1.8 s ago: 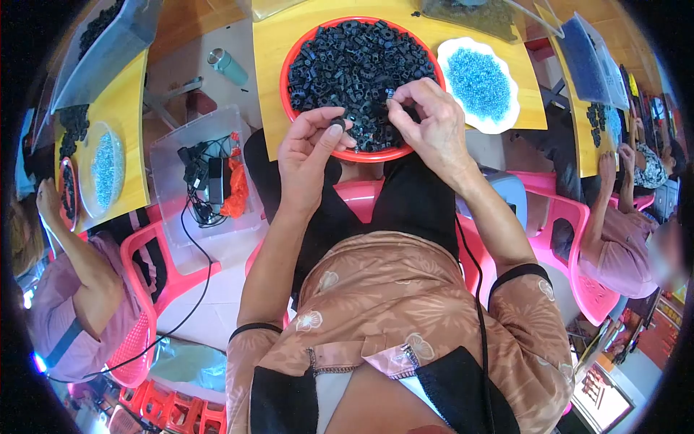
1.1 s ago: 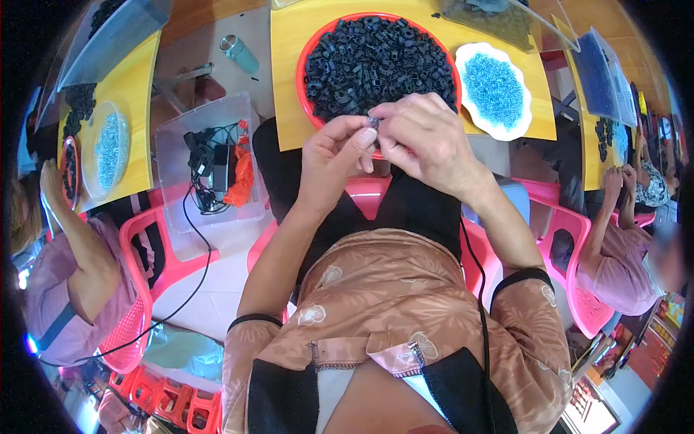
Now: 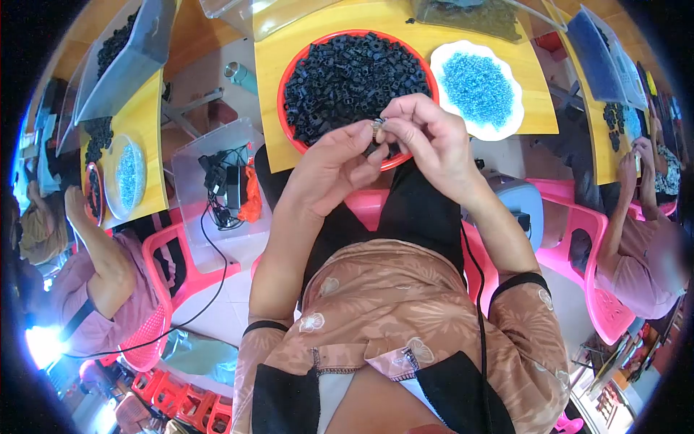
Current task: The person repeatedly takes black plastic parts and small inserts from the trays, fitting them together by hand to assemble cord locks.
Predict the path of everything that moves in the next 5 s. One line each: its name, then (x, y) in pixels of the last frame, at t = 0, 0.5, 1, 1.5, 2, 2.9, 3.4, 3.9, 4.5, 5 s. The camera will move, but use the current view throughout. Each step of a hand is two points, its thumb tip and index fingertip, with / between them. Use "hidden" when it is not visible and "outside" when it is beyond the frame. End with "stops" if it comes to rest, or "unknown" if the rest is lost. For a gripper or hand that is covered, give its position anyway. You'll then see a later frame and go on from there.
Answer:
black cord lock body: hidden hidden hidden hidden (367, 122) (359, 166) (320, 156) (314, 145) stops
small metal spring: (378, 124) (393, 132) (394, 130) (423, 94) (391, 118) hidden hidden hidden hidden hidden
left hand: (366, 125)/(383, 134) (387, 138)/(384, 130) (386, 128)/(390, 141) (386, 118)/(394, 127) (365, 129)/(365, 110) (356, 168)/(361, 157) (313, 160)/(319, 146) (308, 151)/(312, 133) (309, 150)/(315, 135) (310, 146)/(315, 133)
right hand: (391, 127)/(389, 118) (401, 117)/(411, 137) (409, 131)/(406, 126) (432, 100)/(432, 89) (407, 122)/(406, 113) (372, 171)/(382, 162) (332, 95)/(331, 86) (337, 88)/(338, 89) (330, 117)/(319, 114) (328, 126)/(324, 121)

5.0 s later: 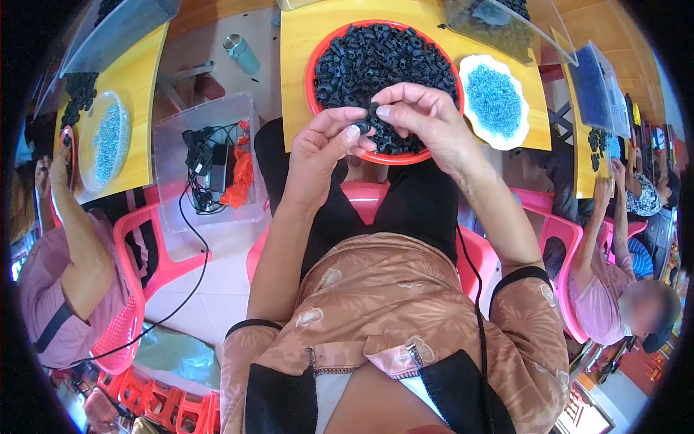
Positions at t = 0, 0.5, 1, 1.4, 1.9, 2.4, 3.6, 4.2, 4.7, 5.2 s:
red bowl of black plastic parts: (384, 90) (384, 90) (384, 90) (393, 102) stops
black cord lock body: (362, 127) (362, 136) (344, 126) (321, 125) (330, 130) (351, 140) (378, 152) (395, 169) (395, 161) (388, 154)
black cord lock plunger: (373, 107) (363, 125) (414, 97) hidden hidden hidden hidden hidden hidden hidden
black cord lock plunger: hidden hidden hidden hidden hidden hidden (388, 152) (401, 168) (401, 161) (394, 154)
left hand: (355, 129)/(361, 116) (349, 128)/(361, 123) (328, 122)/(343, 113) (308, 132)/(313, 111) (318, 138)/(323, 116) (339, 146)/(346, 127) (377, 155)/(379, 146) (392, 173)/(394, 166) (392, 167)/(393, 154) (383, 159)/(387, 151)
right hand: (384, 111)/(377, 105) (374, 128)/(372, 121) (427, 101)/(419, 92) (467, 110)/(461, 99) (461, 127)/(459, 117) (432, 111)/(433, 97) (401, 152)/(394, 151) (413, 172)/(411, 174) (413, 168)/(409, 171) (406, 163)/(403, 166)

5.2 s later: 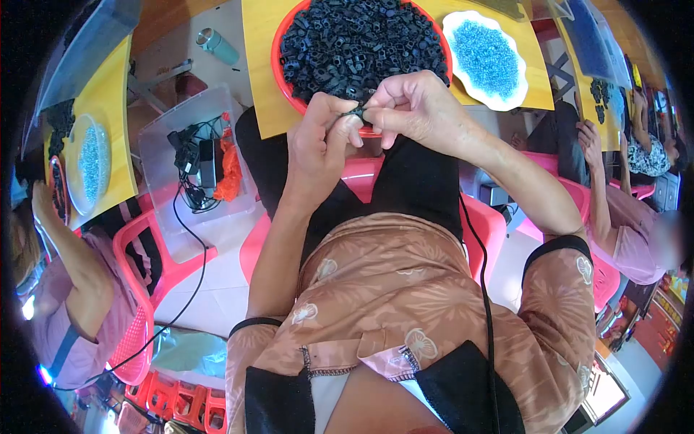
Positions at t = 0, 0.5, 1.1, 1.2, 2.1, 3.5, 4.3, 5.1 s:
black cord lock body: (355, 112) (346, 103) (350, 111) (350, 112) (357, 103) (376, 237) hidden hidden
black cord lock plunger: (361, 111) (357, 101) (358, 109) (357, 110) (365, 104) (380, 236) hidden hidden
left hand: (350, 119)/(352, 109) (344, 106)/(344, 99) (350, 115)/(350, 108) (350, 117)/(350, 109) (356, 106)/(355, 94) (371, 238)/(371, 232) (397, 156)/(389, 125) (279, 80)/(271, 71)
right hand: (375, 118)/(373, 123) (372, 101)/(364, 108) (369, 112)/(371, 115) (371, 115)/(374, 117) (380, 100)/(380, 104) (384, 236)/(384, 238) (432, 125)/(424, 128) (334, 73)/(331, 60)

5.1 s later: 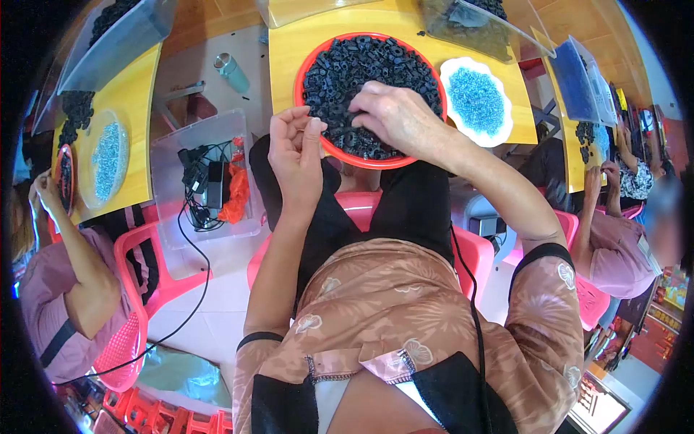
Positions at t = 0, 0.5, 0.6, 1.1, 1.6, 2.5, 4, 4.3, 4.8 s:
black cord lock body: hidden (359, 131) (361, 132) hidden hidden hidden (357, 234) (356, 230) (370, 255)
black cord lock plunger: hidden hidden hidden hidden hidden hidden hidden (387, 125) (380, 257)
left hand: (316, 120)/(308, 111) (360, 137)/(358, 119) (358, 139)/(360, 126) (398, 237)/(399, 230) (383, 232)/(386, 226) (367, 227)/(372, 221) (353, 233)/(358, 231) (351, 231)/(355, 227) (366, 258)/(369, 249)
right hand: (361, 120)/(360, 108) (370, 135)/(364, 122) (379, 130)/(373, 115) (386, 128)/(390, 124) (418, 179)/(417, 180) (379, 229)/(377, 224) (388, 139)/(386, 126) (394, 128)/(389, 122) (389, 260)/(380, 254)

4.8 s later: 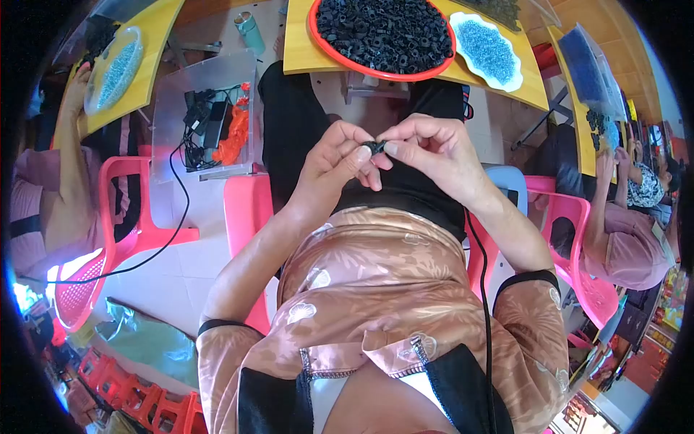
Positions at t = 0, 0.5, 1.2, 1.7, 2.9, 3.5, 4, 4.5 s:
black cord lock body: (370, 148) (355, 181) (361, 206) (368, 208) (365, 220) (411, 113) hidden hidden
black cord lock plunger: (382, 145) (366, 179) (367, 205) (373, 208) hidden (415, 112) hidden hidden
left hand: (365, 148)/(369, 142) (351, 185)/(356, 178) (357, 207)/(356, 205) (361, 210)/(364, 207) (362, 225)/(362, 218) (412, 132)/(410, 104) (367, 110)/(362, 94) (356, 105)/(352, 93)
right hand: (393, 148)/(382, 143) (377, 182)/(371, 180) (374, 207)/(372, 208) (379, 207)/(375, 209) (371, 227)/(377, 222) (422, 103)/(424, 125) (410, 35)/(407, 28) (396, 35)/(393, 28)

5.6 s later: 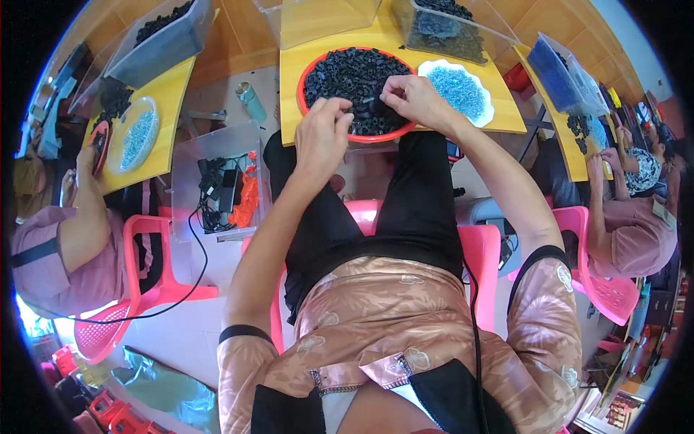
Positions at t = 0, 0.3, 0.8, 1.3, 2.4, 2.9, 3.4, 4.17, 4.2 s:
left hand: (347, 117)/(346, 106) (348, 106)/(347, 99) (355, 115)/(352, 103) (368, 103)/(371, 95) (342, 161)/(340, 154) unknown
right hand: (387, 99)/(390, 99) (383, 100)/(382, 93) (365, 97)/(366, 96) (394, 89)/(394, 87) (371, 153)/(358, 132) (373, 103)/(370, 98) (361, 130)/(357, 129) (359, 125)/(359, 122) (359, 125)/(359, 121)

